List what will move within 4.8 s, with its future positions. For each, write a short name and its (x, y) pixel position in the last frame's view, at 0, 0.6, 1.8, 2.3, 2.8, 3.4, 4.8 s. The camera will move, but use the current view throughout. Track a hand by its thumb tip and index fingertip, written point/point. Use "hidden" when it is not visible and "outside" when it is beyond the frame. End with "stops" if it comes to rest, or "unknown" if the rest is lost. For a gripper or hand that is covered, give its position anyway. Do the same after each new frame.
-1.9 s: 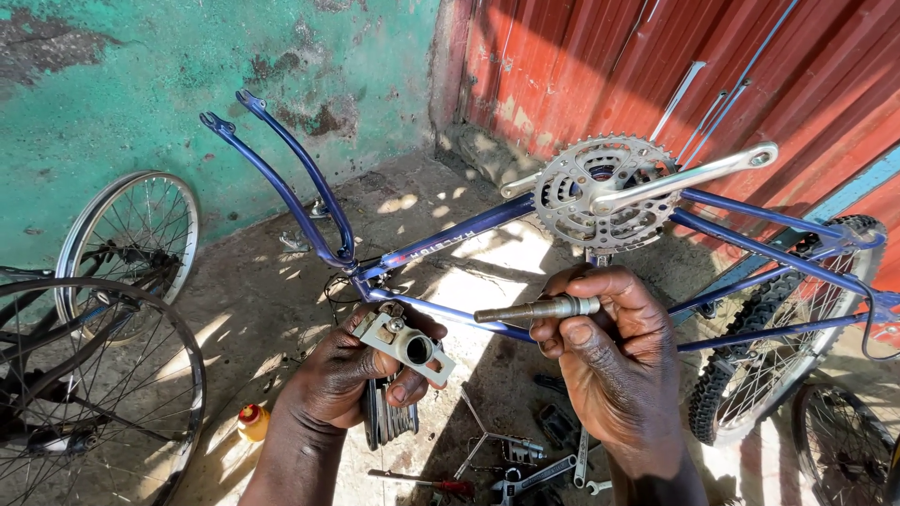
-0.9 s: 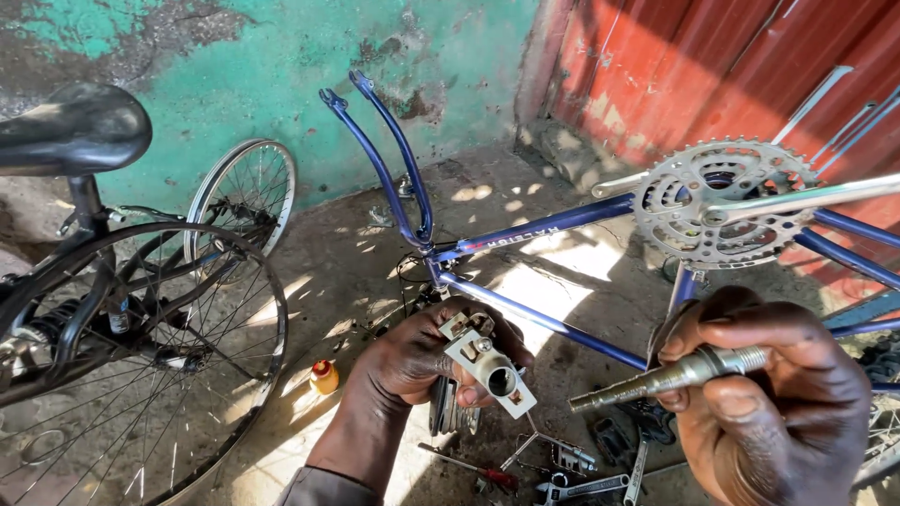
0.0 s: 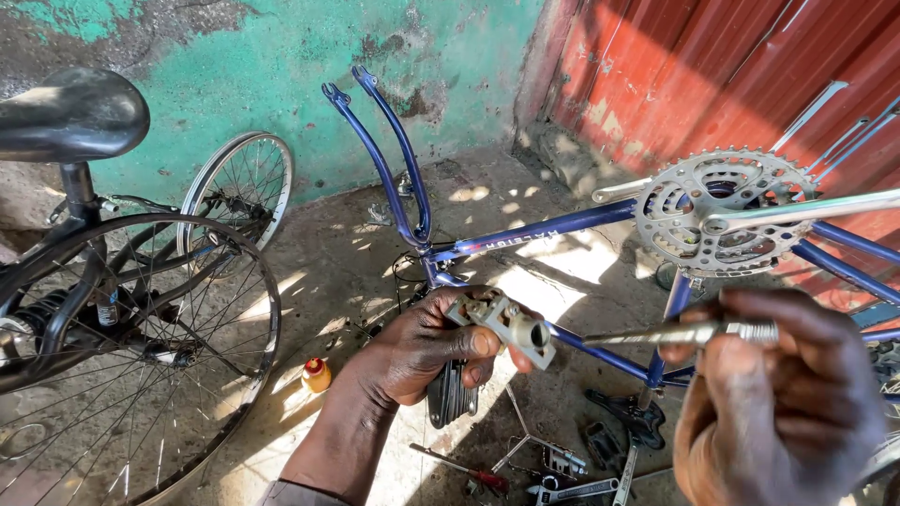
silver metal pedal body: (503, 325) (455, 349) (447, 429) (453, 442) (463, 441) (490, 415) (459, 347)
steel pedal spindle: (682, 335) (545, 398) hidden hidden hidden hidden hidden
folding hex key set: (451, 391) (415, 432) (421, 483) (436, 490) (452, 480) (434, 414) hidden
left hand: (495, 341)/(531, 336) (456, 361)/(449, 388) (451, 442)/(454, 449) (463, 461)/(455, 449) (469, 453)/(461, 433) (448, 412)/(440, 410) (380, 314)/(462, 280)
right hand: (730, 329)/(740, 306) (569, 390)/(568, 397) (459, 432)/(446, 425) (464, 441)/(452, 437) (479, 431)/(462, 429) (502, 410)/(489, 400) (526, 365)/(512, 322)

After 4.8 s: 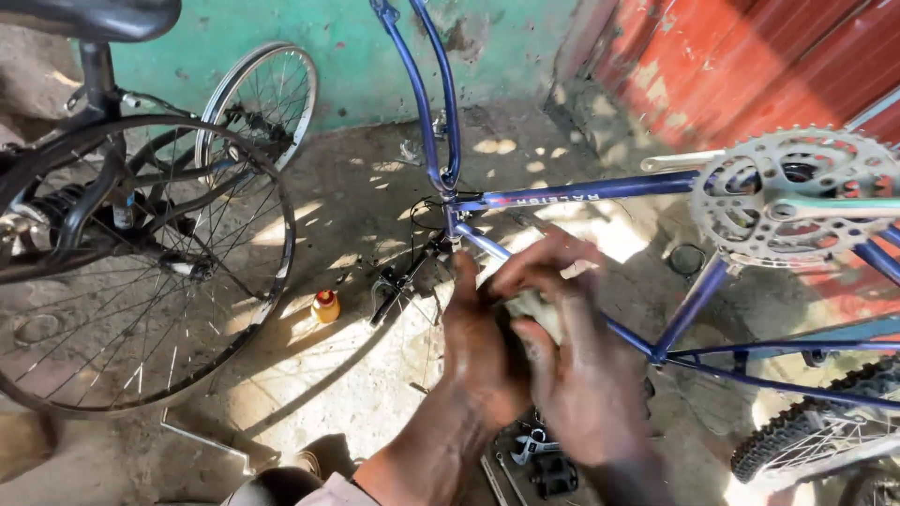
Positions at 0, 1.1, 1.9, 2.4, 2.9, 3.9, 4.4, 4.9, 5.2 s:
silver metal pedal body: (534, 312) (607, 310) (615, 328) (598, 325) (599, 314) stops
left hand: (444, 259)/(548, 235) (431, 253)/(533, 224) (434, 262)/(524, 247) (449, 262)/(539, 249) (458, 262)/(546, 252) (514, 274)/(565, 267) (547, 287)/(565, 304) (553, 288)/(574, 293) (556, 286)/(569, 318)
right hand: (618, 346)/(604, 294) (632, 288)/(583, 268) (627, 291)/(574, 272) (631, 285)/(586, 287) (641, 281)/(597, 263) (576, 300)/(594, 277) (576, 304)/(590, 268) (577, 312)/(592, 276) (577, 307)/(598, 271)

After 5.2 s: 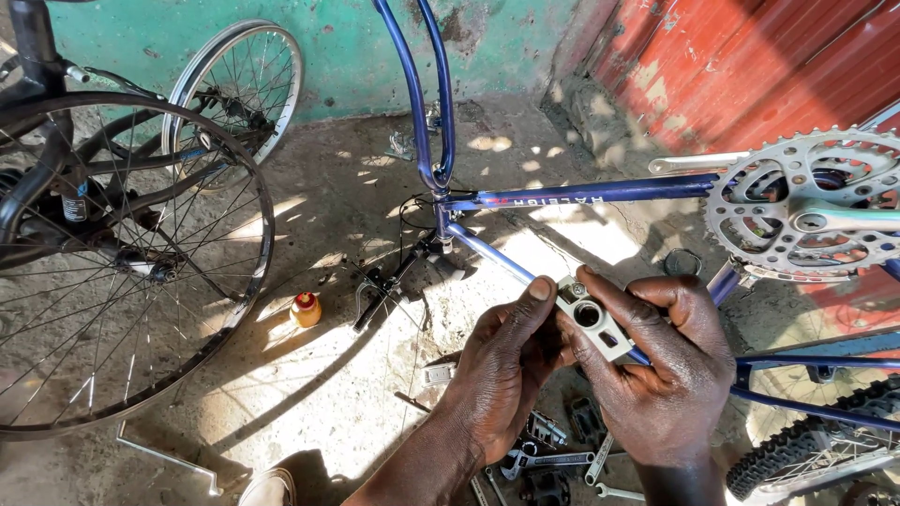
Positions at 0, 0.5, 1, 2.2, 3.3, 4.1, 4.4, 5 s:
silver metal pedal body: (591, 318) (609, 315) (593, 326) (595, 336) (609, 328) (636, 324) (630, 326) (610, 312)
left hand: (546, 288)/(561, 324) (557, 289)/(576, 318) (555, 288)/(578, 322) (551, 282)/(576, 326) (548, 278)/(597, 304) (584, 298)/(612, 333) (578, 297)/(612, 332) (571, 290)/(584, 318)
right hand: (571, 312)/(595, 270) (573, 315)/(609, 269) (565, 320)/(598, 278) (575, 329)/(604, 292) (587, 330)/(611, 287) (601, 331)/(626, 282) (595, 341)/(624, 287) (587, 324)/(607, 279)

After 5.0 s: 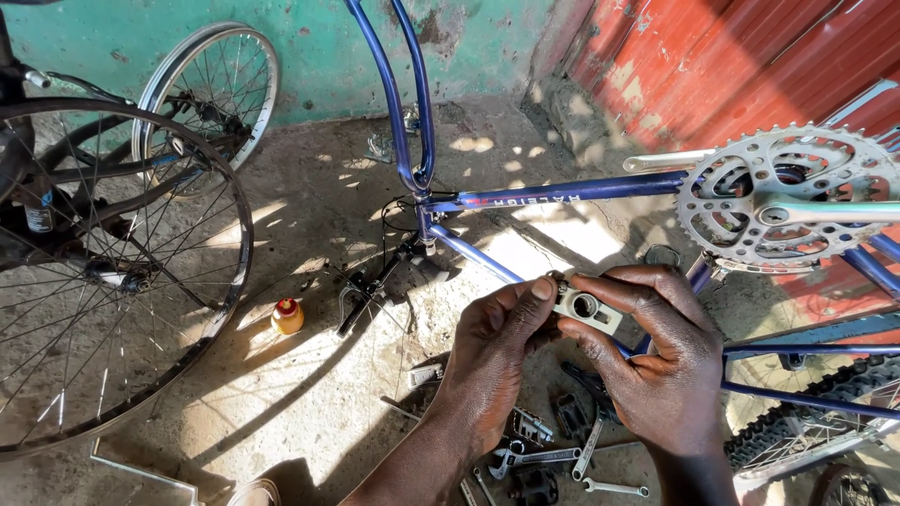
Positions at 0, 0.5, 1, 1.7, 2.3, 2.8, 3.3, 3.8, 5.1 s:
silver metal pedal body: (584, 306) (567, 291) (554, 269) (519, 280) (530, 347) (526, 350) (526, 352) (530, 359) (433, 318)
small metal bearing ring: hidden (533, 352) (520, 337) (560, 310) (591, 291) (584, 293) (588, 299) (593, 302) hidden
left hand: (545, 286)/(558, 314) (454, 259)/(566, 247) (418, 260)/(545, 235) (474, 246)/(520, 261) (585, 307)/(584, 282) (578, 305)/(571, 296) (582, 311)/(577, 300) (580, 313)/(576, 298) (419, 278)/(442, 287)
right hand: (561, 320)/(579, 275) (577, 296)/(605, 268) (545, 341)/(551, 325) (558, 325)/(561, 318) (607, 301)/(594, 281) (596, 303)/(611, 280) (590, 308)/(593, 287) (597, 320)/(628, 280) (426, 403)/(420, 390)

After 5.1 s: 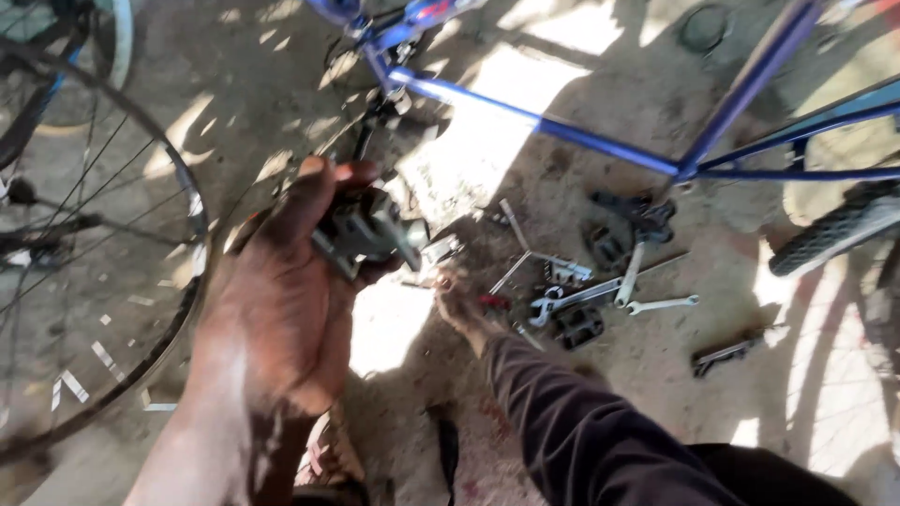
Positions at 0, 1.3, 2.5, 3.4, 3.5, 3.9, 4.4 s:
silver metal pedal body: (368, 233) (489, 362) (520, 297) (422, 217) (420, 218) (415, 196) (398, 188)
dark strip of sandpaper: (446, 443) (577, 180) (627, 153) (525, 206) (522, 208) (537, 216) (506, 252)
left hand: (320, 177)/(371, 178) (631, 243)/(611, 229) (541, 69)/(562, 136) (293, 125)/(401, 126) (292, 124)/(393, 127) (276, 126)/(361, 132) (264, 109)/(348, 124)
right hand: (444, 285)/(434, 273) (618, 132)/(634, 169) (623, 139)/(620, 175) (511, 235)/(520, 203) (510, 235)/(520, 214) (497, 238)/(521, 209) (459, 239)/(464, 207)

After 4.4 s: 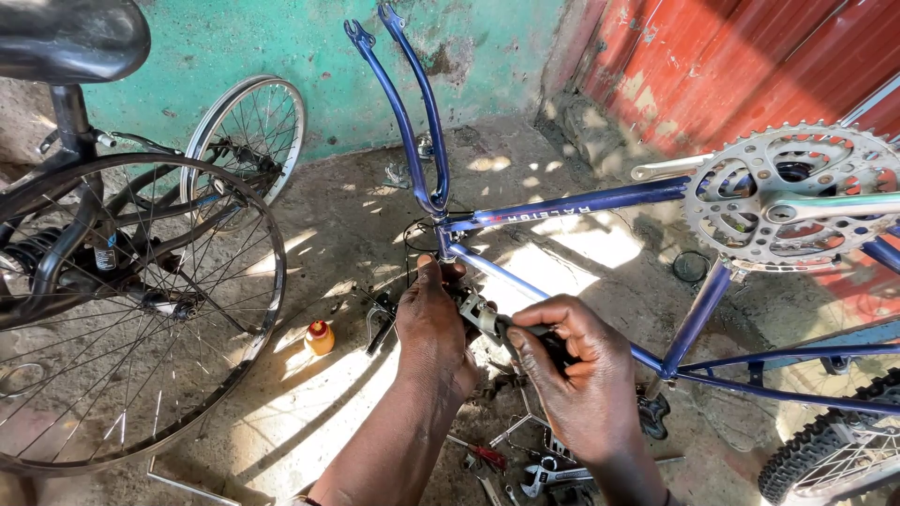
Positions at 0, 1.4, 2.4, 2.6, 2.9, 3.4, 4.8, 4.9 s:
silver metal pedal body: (475, 312) (458, 314) (481, 331) (465, 322) (464, 317) (499, 324) (506, 302) (507, 303)
dark strip of sandpaper: (534, 340) (505, 353) (493, 379) (521, 368) (494, 343) (519, 356) (564, 344) (567, 343)
left hand: (422, 260)/(460, 276) (409, 252)/(429, 277) (442, 247)/(450, 280) (417, 259)/(426, 293) (422, 261)/(430, 295) (471, 260)/(475, 231) (513, 286)/(524, 268) (515, 288)/(523, 264)
right hand: (513, 333)/(518, 318) (488, 348)/(486, 336) (492, 356)/(501, 366) (484, 356)/(492, 349) (486, 353)/(487, 347) (523, 356)/(523, 345) (540, 335)/(547, 322) (546, 335)/(554, 318)

